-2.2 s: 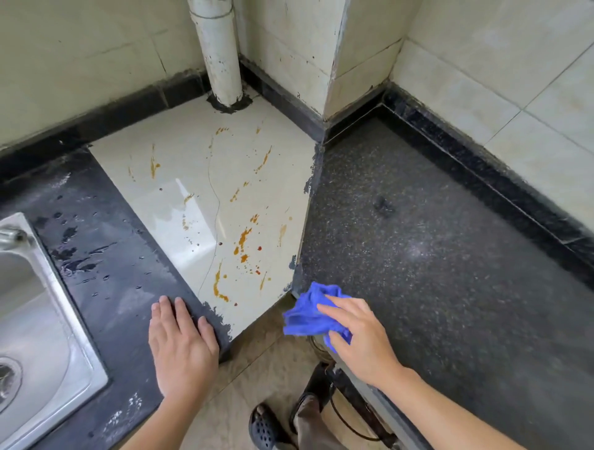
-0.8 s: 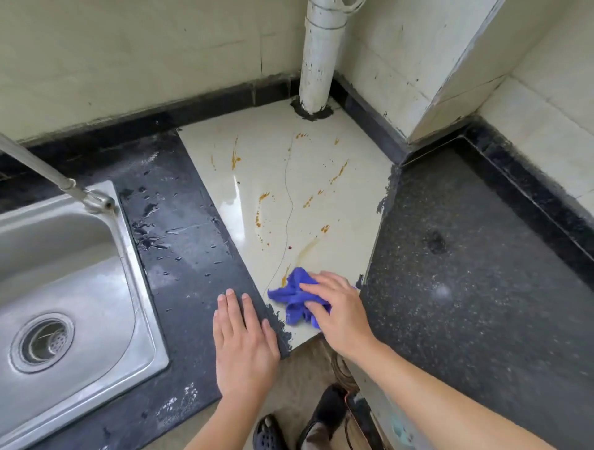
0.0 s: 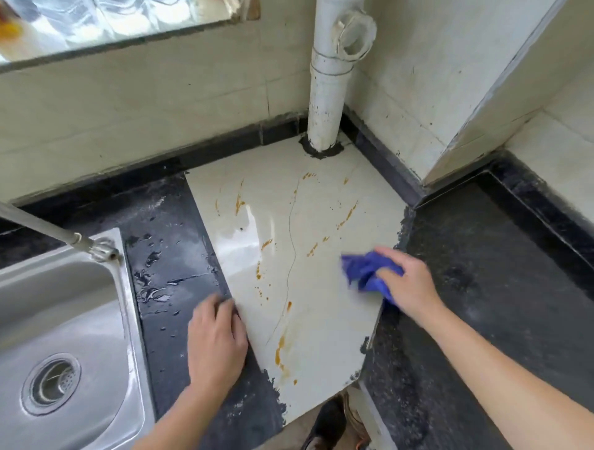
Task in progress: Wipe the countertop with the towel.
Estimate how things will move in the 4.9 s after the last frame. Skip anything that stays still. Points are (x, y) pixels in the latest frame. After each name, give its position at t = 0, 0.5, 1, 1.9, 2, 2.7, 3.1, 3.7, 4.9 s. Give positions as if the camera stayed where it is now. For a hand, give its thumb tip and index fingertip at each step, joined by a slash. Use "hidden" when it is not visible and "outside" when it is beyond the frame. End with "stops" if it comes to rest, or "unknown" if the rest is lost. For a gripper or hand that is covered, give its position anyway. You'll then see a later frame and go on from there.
blue towel: (371, 273) (344, 296) (315, 253) (382, 200) (370, 186) (358, 132) (390, 175) (343, 161) (281, 147)
left hand: (235, 315)/(232, 309) (229, 269)/(217, 258) (229, 270)/(217, 259) (218, 239)/(207, 233) (224, 237)/(208, 228) stops
right hand: (382, 269)/(373, 248) (353, 285)/(338, 275) (321, 267)/(309, 254) (376, 201)/(388, 191) (362, 194)/(374, 180) (343, 147)/(349, 134) (395, 194)/(392, 185) (332, 168)/(347, 157) (273, 156)/(279, 146)

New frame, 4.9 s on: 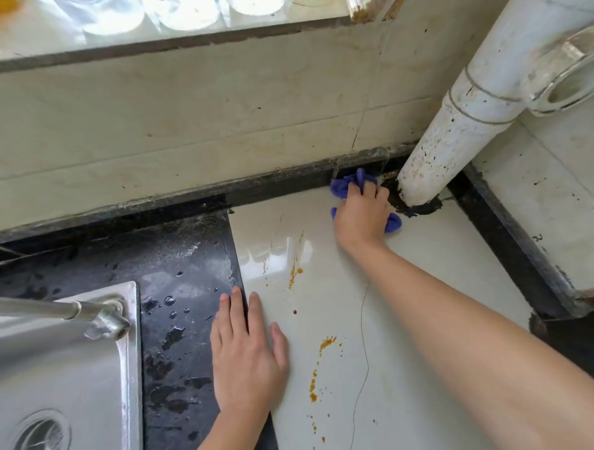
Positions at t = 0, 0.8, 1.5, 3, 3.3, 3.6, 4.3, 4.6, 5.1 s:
blue towel: (357, 192) (327, 191) (333, 196) (272, 183) (361, 173) (298, 274) (303, 246) (252, 295) (341, 283)
left hand: (270, 324)/(248, 300) (270, 325)/(248, 301) (270, 325)/(250, 300) (270, 329)/(254, 304) (271, 327)/(252, 301) (271, 328)/(252, 302) (255, 377)/(256, 360) outside/(243, 422) outside/(240, 418)
right hand: (345, 204)/(354, 189) (336, 197)/(328, 184) (314, 216)/(328, 194) (273, 178)/(269, 179) (339, 186)/(363, 172) (330, 281)/(306, 274) (304, 248)/(292, 238) (254, 319)/(251, 303) (337, 306)/(338, 275)

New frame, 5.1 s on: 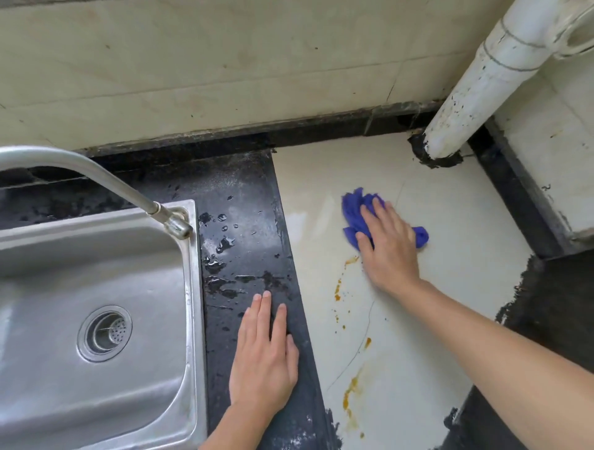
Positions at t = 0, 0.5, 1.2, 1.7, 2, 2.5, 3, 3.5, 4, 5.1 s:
blue towel: (368, 215) (355, 200) (417, 251) (424, 330) (340, 400) (355, 426) (424, 366) (408, 289) (284, 414) (237, 165)
left hand: (286, 336)/(277, 310) (288, 336)/(280, 311) (287, 334)/(276, 308) (288, 335)/(277, 308) (287, 337)/(277, 310) (238, 447)/(230, 404) outside/(231, 405) outside/(234, 407) outside/(233, 409) (226, 298)/(207, 285)
right hand: (362, 233)/(365, 210) (351, 211)/(350, 192) (423, 273)/(412, 247) (416, 352)/(416, 324) (351, 429)/(327, 401) outside/(350, 417) (401, 383)/(418, 355) (391, 308)/(401, 287) (299, 401)/(283, 384) (231, 185)/(231, 175)

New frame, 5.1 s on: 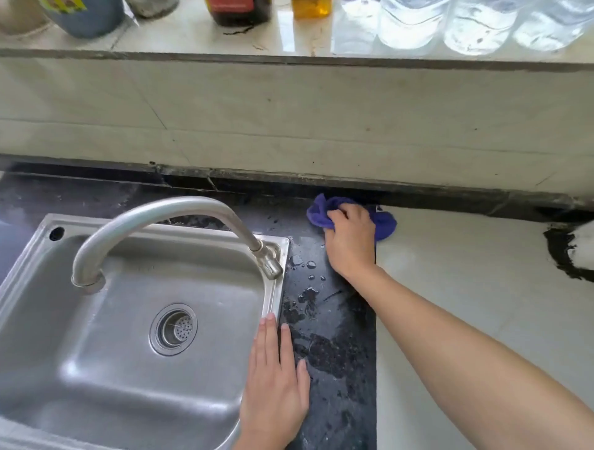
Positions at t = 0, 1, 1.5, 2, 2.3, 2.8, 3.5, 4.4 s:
blue towel: (339, 214) (338, 220) (291, 197) (439, 203) (366, 227) (363, 217) (302, 245) (304, 334)
left hand: (298, 355)/(280, 329) (302, 365)/(280, 329) (297, 354)/(282, 328) (298, 356)/(281, 328) (299, 360)/(281, 329) (300, 356)/(283, 329) (299, 362)/(283, 330) (271, 410)/(258, 366)
right hand: (328, 233)/(330, 222) (352, 230)/(351, 218) (312, 204)/(308, 208) (451, 216)/(447, 206) (354, 242)/(361, 237) (356, 229)/(364, 217) (299, 257)/(303, 255) (289, 330)/(288, 320)

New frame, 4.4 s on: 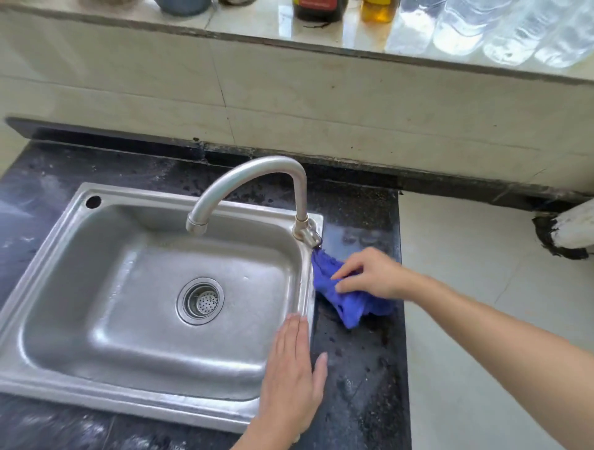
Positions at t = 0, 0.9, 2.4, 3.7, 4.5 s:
blue towel: (347, 290) (391, 238) (351, 410) outside outside
left hand: (322, 352)/(304, 320) (282, 400)/(271, 380) (279, 409)/(271, 396) (222, 421)/(221, 391) (213, 425)/(214, 410)
right hand: (335, 287)/(331, 280) (370, 253)/(380, 261) (348, 433)/(340, 408) outside outside

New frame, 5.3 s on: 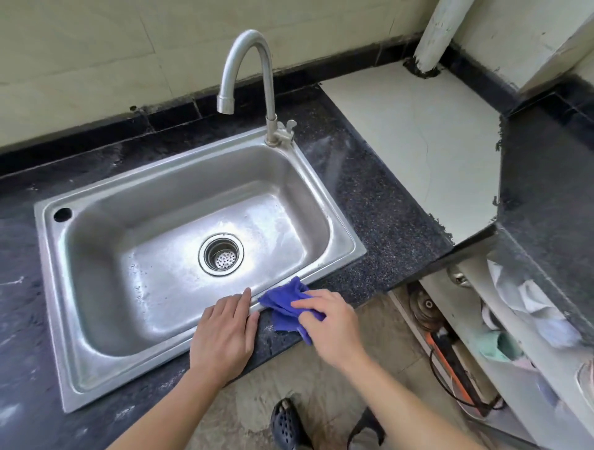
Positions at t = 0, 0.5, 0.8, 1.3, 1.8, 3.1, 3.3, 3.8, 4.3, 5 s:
blue towel: (290, 306) (295, 300) (367, 253) (253, 337) (222, 344) (88, 402) (86, 435) outside (23, 427) outside
left hand: (255, 308)/(244, 298) (250, 312)/(241, 297) (190, 336)/(179, 318) (165, 360)/(149, 345) (164, 362)/(151, 346) (21, 441)/(21, 407) outside outside (3, 409)/(4, 393) outside
right hand: (306, 308)/(293, 300) (295, 328)/(286, 309) (374, 264)/(375, 255) (271, 333)/(258, 305) (226, 370)/(223, 347) (88, 446)/(96, 414) (104, 417)/(96, 400) outside (89, 387)/(114, 355) (95, 385)/(112, 354)

